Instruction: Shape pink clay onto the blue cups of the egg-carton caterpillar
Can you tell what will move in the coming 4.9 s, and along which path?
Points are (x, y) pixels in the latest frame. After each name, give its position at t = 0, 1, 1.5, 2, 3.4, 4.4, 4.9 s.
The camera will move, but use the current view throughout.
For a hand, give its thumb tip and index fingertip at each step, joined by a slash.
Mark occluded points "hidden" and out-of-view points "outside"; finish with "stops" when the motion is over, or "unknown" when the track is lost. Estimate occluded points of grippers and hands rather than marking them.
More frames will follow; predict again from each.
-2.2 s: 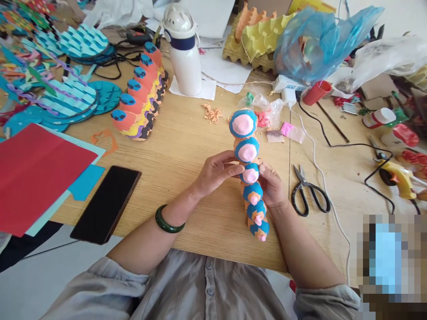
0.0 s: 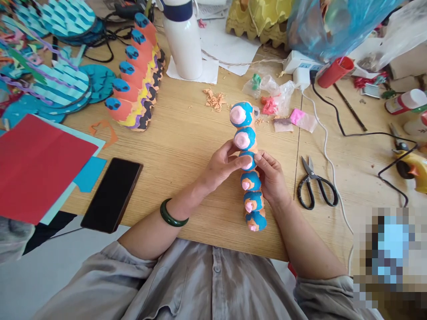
egg-carton caterpillar with blue cups and pink clay tips: (250, 171) (254, 153) (252, 148) (249, 149) stops
right hand: (252, 151)/(253, 163) (274, 141)/(257, 146) (260, 150)/(255, 147) (257, 153)/(255, 147) stops

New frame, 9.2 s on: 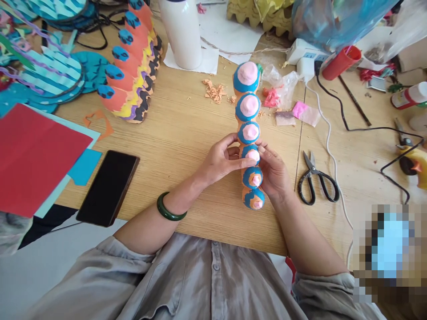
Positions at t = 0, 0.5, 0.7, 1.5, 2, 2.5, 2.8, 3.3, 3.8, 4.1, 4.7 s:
left hand: (258, 165)/(250, 141) (259, 162)/(251, 144) (257, 161)/(253, 143) (256, 161)/(254, 142) (250, 158)/(249, 149) (250, 147)/(250, 145) (253, 151)/(252, 147) (254, 159)/(252, 146) (253, 162)/(246, 149) (251, 158)/(254, 140) (255, 161)/(255, 139)
right hand: (258, 145)/(255, 143) (259, 148)/(257, 141) (260, 147)/(257, 141) (257, 147)/(258, 142) (253, 151)/(255, 144) (252, 148)/(255, 144) (255, 149)/(256, 143) (252, 148)/(256, 145) (249, 150)/(254, 146) (254, 146)/(257, 144) (253, 147)/(257, 146)

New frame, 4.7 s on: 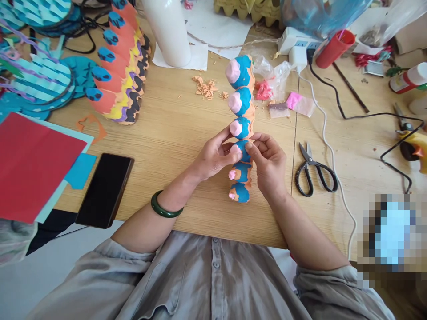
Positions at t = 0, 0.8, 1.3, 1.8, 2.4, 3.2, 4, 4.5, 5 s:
left hand: (248, 154)/(248, 132) (243, 152)/(245, 136) (242, 149)/(245, 135) (242, 147)/(244, 137) (244, 150)/(243, 139) (244, 140)/(244, 136) (247, 143)/(246, 134) (248, 149)/(248, 137) (252, 153)/(249, 138)
right hand: (243, 140)/(250, 139) (240, 141)/(247, 140) (242, 140)/(248, 139) (243, 140)/(249, 138) (242, 140)/(248, 139) (246, 139)/(249, 138) (249, 136)/(246, 137) (251, 139)/(250, 139) (252, 137)/(245, 138)

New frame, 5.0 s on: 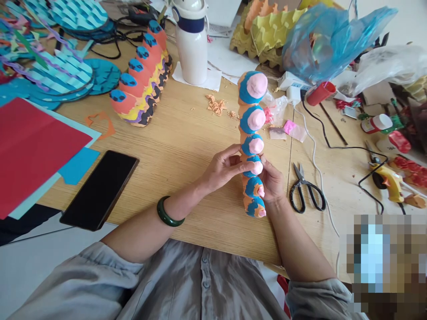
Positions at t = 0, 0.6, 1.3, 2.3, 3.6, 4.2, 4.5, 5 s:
egg-carton caterpillar with blue cups and pink clay tips: (253, 156) (245, 157) (248, 154) (248, 154) (246, 154) (244, 153) (238, 153) (243, 148)
left hand: (259, 166)/(255, 153) (252, 158)/(250, 154) (254, 160)/(251, 152) (256, 164)/(252, 149) (261, 175)/(246, 150) (249, 155)/(247, 152) (246, 150)/(241, 150) (248, 143)/(245, 145)
right hand: (259, 153)/(250, 153) (253, 155)/(253, 153) (253, 152)/(252, 152) (253, 154)/(253, 152) (253, 154)/(253, 153) (257, 150)/(251, 150) (253, 149)/(246, 157) (249, 152)/(245, 160)

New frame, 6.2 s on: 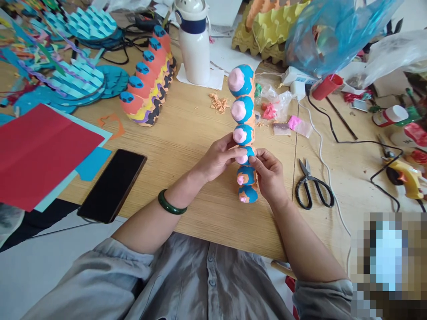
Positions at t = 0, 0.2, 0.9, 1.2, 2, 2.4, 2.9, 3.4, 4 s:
egg-carton caterpillar with blue cups and pink clay tips: (245, 146) (246, 145) (250, 143) (250, 143) (270, 135) (267, 134) (256, 143) (248, 148) (254, 148)
left hand: (251, 149)/(249, 141) (252, 146)/(249, 141) (254, 152)/(252, 138) (256, 153)/(253, 138) (259, 154)/(263, 150) (258, 149)/(259, 151) (255, 145)/(255, 155) (256, 147)/(254, 154) (256, 147)/(264, 153)
right hand: (248, 155)/(249, 157) (249, 154)/(250, 157) (258, 146)/(256, 158) (261, 146)/(255, 154) (271, 143)/(270, 150) (266, 145)/(263, 147) (261, 149)/(256, 157) (255, 150)/(252, 157) (260, 151)/(256, 156)

